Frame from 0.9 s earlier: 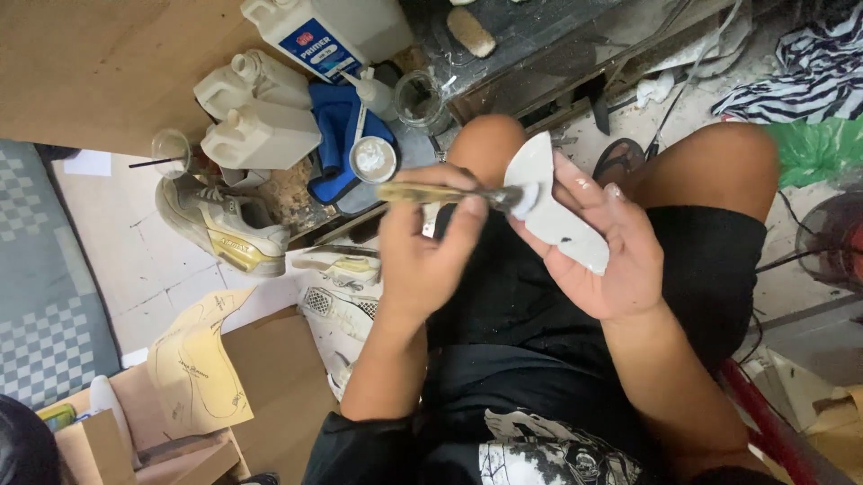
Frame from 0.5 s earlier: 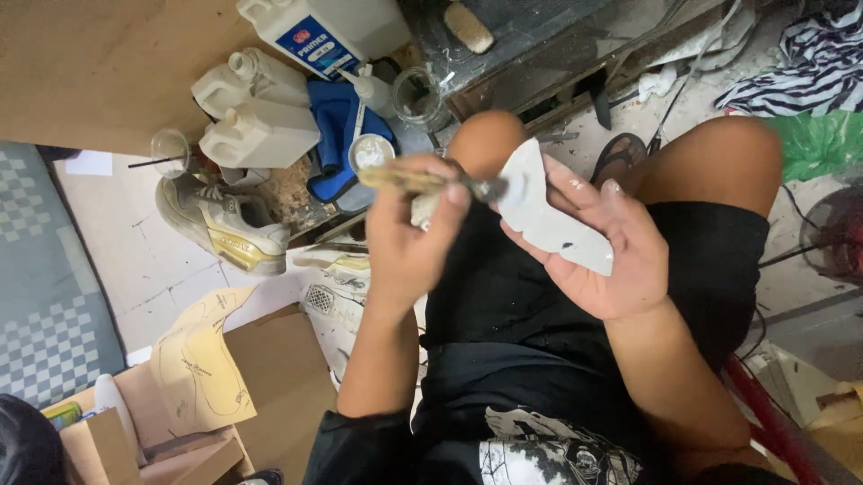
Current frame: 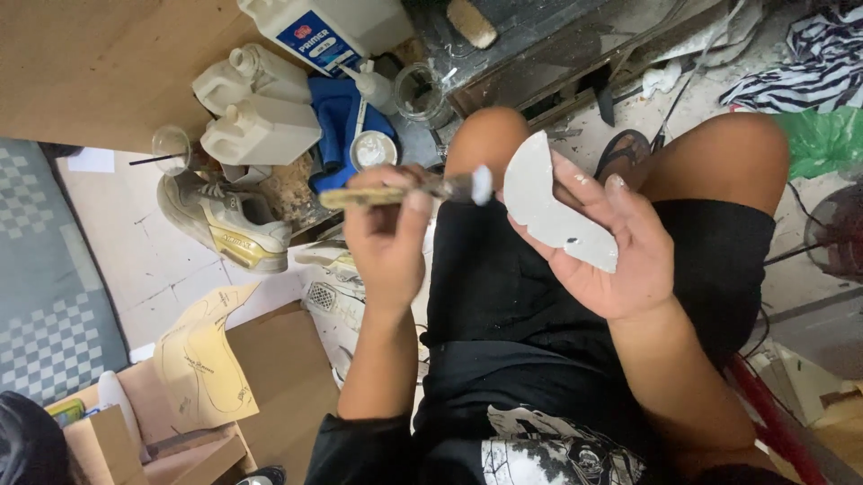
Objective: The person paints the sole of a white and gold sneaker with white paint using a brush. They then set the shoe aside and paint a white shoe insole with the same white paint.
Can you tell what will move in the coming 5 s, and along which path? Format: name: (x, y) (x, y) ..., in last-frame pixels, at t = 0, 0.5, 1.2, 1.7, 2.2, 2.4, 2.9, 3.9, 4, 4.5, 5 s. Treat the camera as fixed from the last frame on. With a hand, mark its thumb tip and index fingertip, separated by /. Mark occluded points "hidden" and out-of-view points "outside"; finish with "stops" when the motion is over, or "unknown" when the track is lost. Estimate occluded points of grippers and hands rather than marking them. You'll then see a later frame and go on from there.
wooden-handled paintbrush: (407, 193) (420, 187) (441, 141) (406, 149) (398, 158) (430, 152) (438, 207) (440, 170) (418, 167) (418, 150) (288, 232)
white curved insole piece: (547, 216) (542, 224) (532, 239) (540, 245) (529, 249) (526, 253) (527, 229) (527, 230) (528, 232) (522, 241) (450, 224)
left hand: (431, 195)/(422, 187) (433, 183)/(424, 169) (444, 151)/(446, 130) (421, 155)/(417, 140) (425, 166)/(424, 141) (446, 167)/(449, 147) (459, 209)/(453, 197) (467, 181)/(466, 163) (445, 176)/(440, 156) (434, 156)/(428, 137) (295, 229)/(297, 221)
right hand: (613, 182)/(544, 155) (608, 188)/(528, 164) (593, 194)/(508, 184) (598, 196)/(514, 191) (587, 207)/(507, 192) (579, 216)/(501, 199) (598, 197)/(511, 177) (616, 201)/(514, 181) (617, 204)/(518, 183) (596, 219)/(516, 180) (495, 193)/(443, 185)

